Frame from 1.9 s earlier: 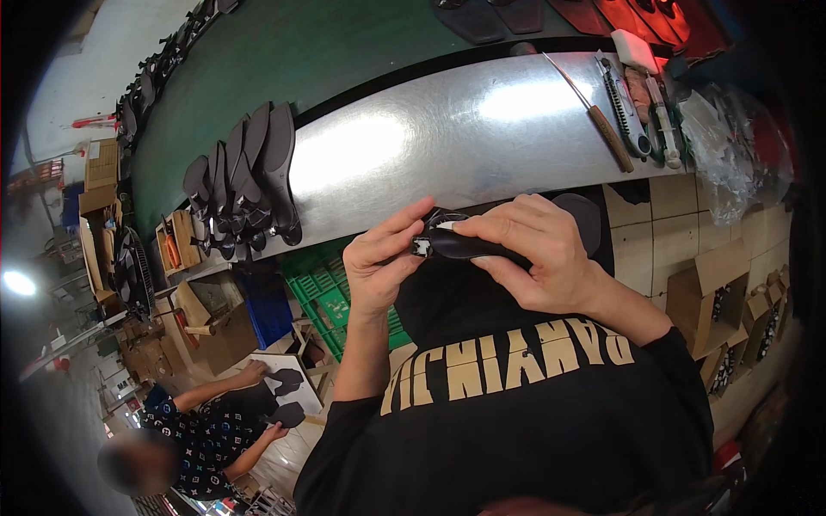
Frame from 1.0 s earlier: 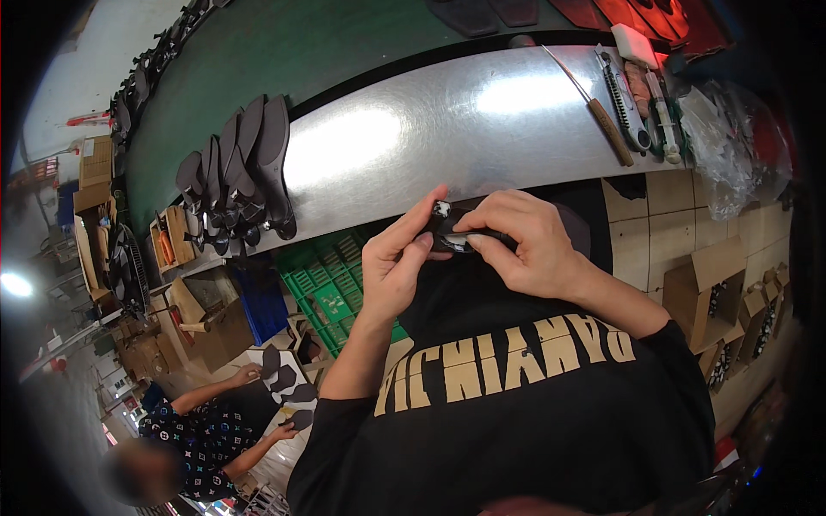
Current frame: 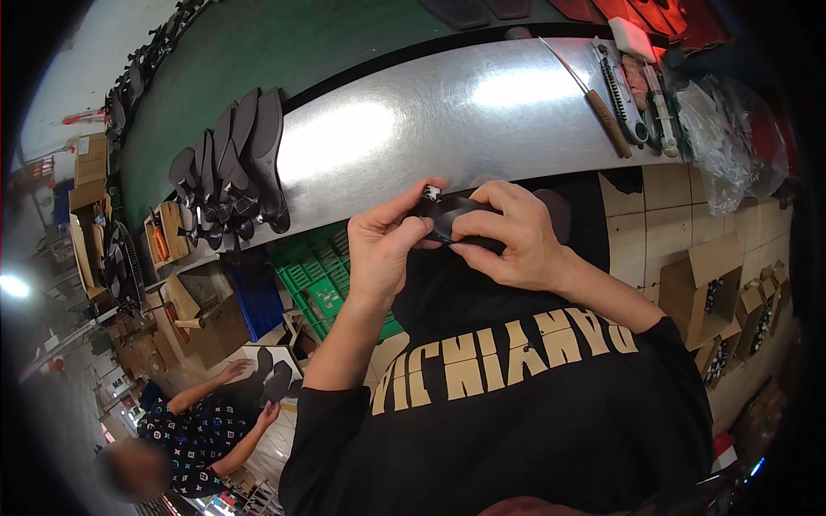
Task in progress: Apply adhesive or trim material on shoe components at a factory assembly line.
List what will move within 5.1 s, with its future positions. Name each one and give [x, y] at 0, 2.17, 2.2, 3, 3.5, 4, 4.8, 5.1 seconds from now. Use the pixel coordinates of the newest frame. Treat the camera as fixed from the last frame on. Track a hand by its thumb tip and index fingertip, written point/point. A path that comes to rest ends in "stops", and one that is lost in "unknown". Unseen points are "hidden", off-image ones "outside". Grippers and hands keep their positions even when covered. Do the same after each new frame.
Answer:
black heeled shoe sole: [480, 222] [445, 121] [445, 121] [459, 158] [353, 117] [344, 112] [206, 165] [206, 165]
black heeled shoe sole: [453, 9] [453, 9] [453, 9] [453, 9] [453, 9] [453, 9] [453, 9] outside
wooden-handled thin metal tool: [594, 99] [455, 218] [454, 216] [450, 228] [449, 214] [420, 266] [562, 90] [575, 78]
left hand: [425, 220]/[429, 181] [394, 169]/[414, 170] [396, 169]/[417, 172] [309, 224]/[386, 200] [340, 175]/[388, 178] [307, 164]/[353, 154] [268, 110]/[256, 97] outside
right hand: [465, 249]/[464, 233] [467, 221]/[444, 177] [466, 218]/[443, 175] [461, 234]/[447, 226] [464, 219]/[462, 215] [431, 270]/[430, 265] [572, 109]/[566, 82] [585, 103]/[579, 69]

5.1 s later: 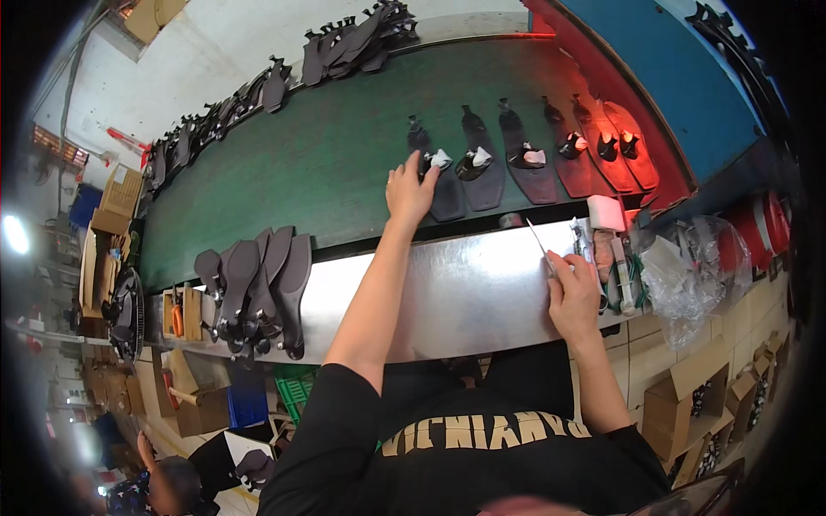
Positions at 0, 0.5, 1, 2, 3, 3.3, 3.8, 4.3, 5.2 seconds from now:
black heeled shoe sole: [435, 174] [449, 271] [435, 369] [437, 379] [457, 395] [457, 399] [457, 385] [457, 387] [459, 392]
left hand: [435, 172]/[418, 154] [432, 261]/[426, 237] [404, 370]/[402, 347] [404, 382]/[400, 354] [405, 400]/[413, 379] [409, 403]/[423, 387] [411, 381]/[422, 354] [417, 379]/[424, 353] [412, 382]/[430, 364]
right hand: [556, 282]/[554, 255] [523, 307]/[514, 281] [448, 395]/[460, 369] [455, 399]/[445, 368] [453, 405]/[441, 382] [452, 406]/[439, 380] [452, 392]/[445, 384] [448, 408]/[446, 390] [453, 391]/[456, 372]

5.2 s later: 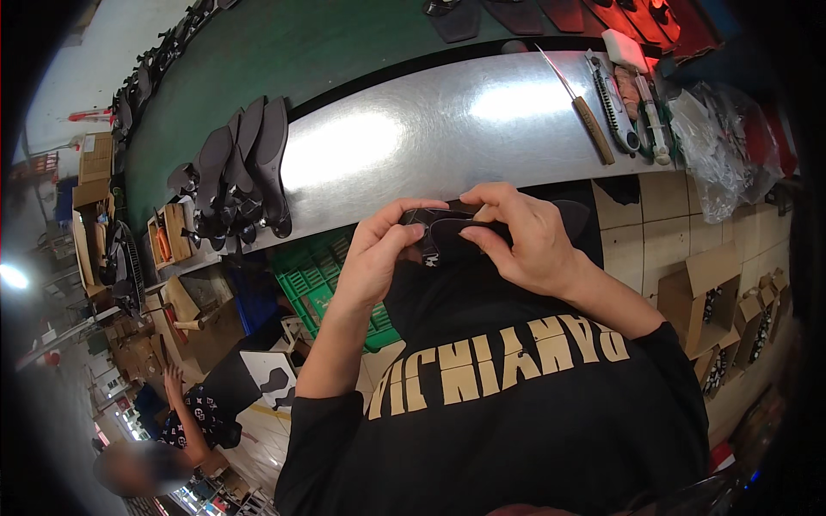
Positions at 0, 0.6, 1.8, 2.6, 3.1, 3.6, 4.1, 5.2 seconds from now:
black heeled shoe sole: [480, 232] [472, 238] [429, 131] [451, 133] [445, 137] [444, 136] [476, 158] [363, 138]
wooden-handled thin metal tool: [580, 104] [580, 104] [456, 214] [471, 172] [476, 166] [466, 209] [452, 235] [446, 233]
left hand: [418, 228]/[439, 204] [442, 225]/[438, 228] [382, 174]/[406, 174] [400, 174]/[424, 178] [404, 172]/[428, 174] [402, 175]/[421, 178] [339, 196]/[405, 198] [381, 180]/[391, 191]
right hand: [472, 233]/[473, 202] [470, 233]/[471, 226] [460, 223]/[445, 183] [449, 190]/[454, 191] [457, 189]/[448, 183] [468, 216]/[448, 182] [452, 240]/[434, 206] [451, 244]/[457, 242]

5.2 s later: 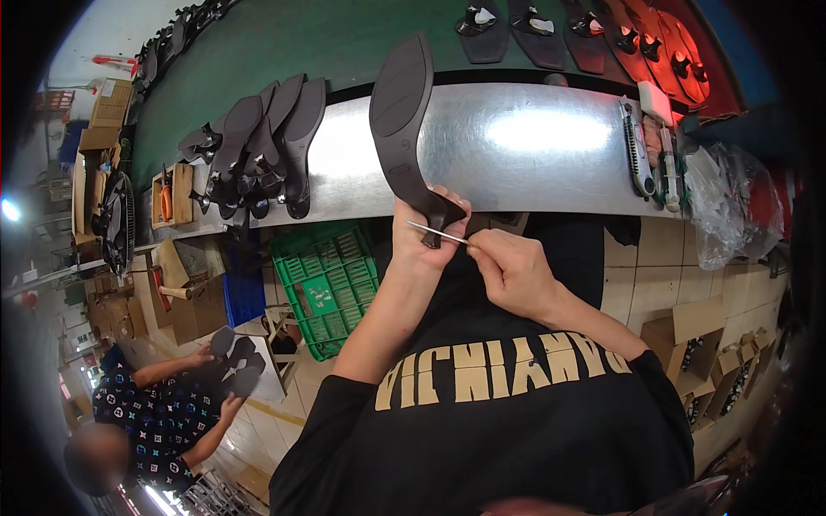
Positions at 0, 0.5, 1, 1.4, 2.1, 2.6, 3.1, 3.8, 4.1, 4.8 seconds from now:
black heeled shoe sole: [403, 135] [411, 140] [457, 149] [397, 180] [388, 190] [391, 185] [384, 175] [198, 155] stops
black heeled shoe sole: [481, 26] [481, 26] [481, 26] [481, 26] [481, 26] [481, 26] [481, 26] [481, 26] [481, 26] [476, 54]
wooden-handled thin metal tool: [469, 243] [464, 233] [524, 188] [493, 226] [498, 232] [495, 241] [490, 226] [591, 142] [593, 135] [607, 156]
left hand: [413, 180]/[422, 192] [392, 170]/[436, 175] [452, 190]/[481, 174] [461, 214]/[439, 161] [471, 236]/[447, 180] [466, 229]/[449, 183] [451, 229]/[438, 178] [177, 158]/[167, 152] [421, 34]/[394, 14] [477, 81]/[465, 50]
right hand: [474, 253]/[481, 252] [457, 244]/[446, 212] [498, 212]/[490, 184] [500, 232]/[487, 184] [497, 238]/[477, 211] [496, 247]/[476, 219] [493, 234]/[465, 216] [595, 162]/[586, 145] [598, 140]/[594, 122] [583, 140]/[566, 123]

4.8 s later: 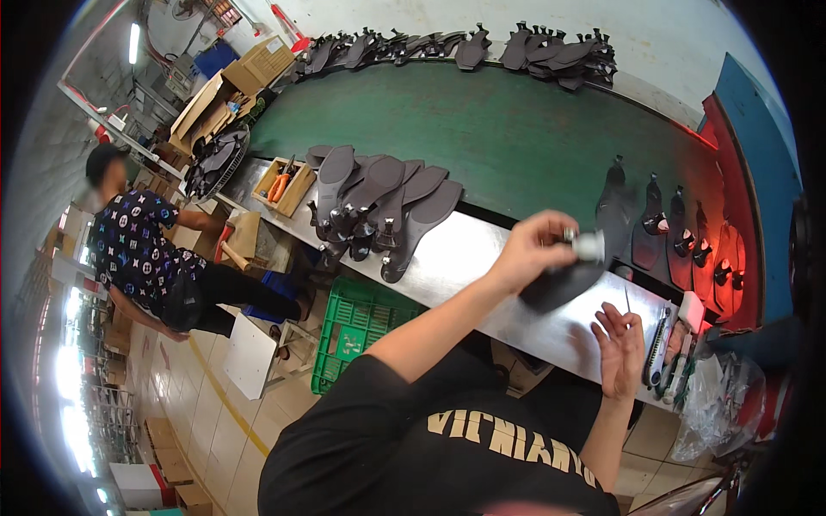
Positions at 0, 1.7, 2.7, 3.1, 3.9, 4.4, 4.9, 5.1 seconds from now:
black heeled shoe sole: [581, 252] [530, 364] [539, 373] [538, 372] [535, 376] stops
left hand: [571, 258]/[574, 231] [497, 350]/[509, 327] [500, 351]/[524, 328] [499, 355]/[524, 330] [502, 354]/[525, 334] [502, 351]/[524, 335] [501, 340]/[517, 343] [506, 345]/[521, 349]
right hand: [620, 329]/[615, 312] [536, 385]/[546, 352] [531, 379]/[534, 362] [529, 375]/[528, 366] [520, 388]/[522, 369] [513, 383]/[523, 373] [525, 373]/[537, 369] [526, 373]/[539, 374]

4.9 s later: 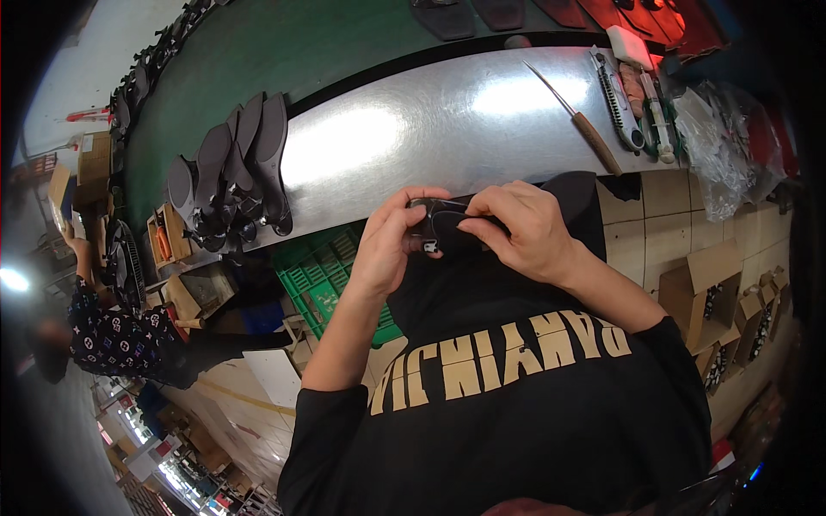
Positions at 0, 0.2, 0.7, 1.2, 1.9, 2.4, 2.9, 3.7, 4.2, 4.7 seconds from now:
black heeled shoe sole: [480, 223] [486, 222] [458, 237] [443, 158] [461, 160] [454, 166] [444, 172] [419, 133] [451, 131] [477, 142]
wooden-handled thin metal tool: [577, 119] [577, 119] [577, 119] [577, 119] [577, 119] [577, 119] [577, 119] [573, 110] [467, 214] [460, 231]
small bunch of black heeled soles: hidden hidden [127, 228] [157, 189] [181, 163] [100, 162] [186, 201] stops
left hand: [417, 207]/[441, 194] [428, 207]/[451, 197] [426, 224]/[427, 211] [140, 189]/[147, 192] [199, 137]/[206, 144] [123, 169]/[122, 170] [167, 239]/[176, 255] [369, 187]/[383, 168] [400, 170]/[420, 168] [351, 180]/[410, 178]
right hand: [470, 225]/[479, 212] [473, 223]/[488, 214] [458, 217]/[458, 213] [426, 126]/[424, 134] [450, 130]/[447, 131] [441, 136]/[436, 138] [422, 135]/[423, 146] [574, 109]/[572, 87] [472, 218]/[454, 177] [461, 236]/[444, 199]

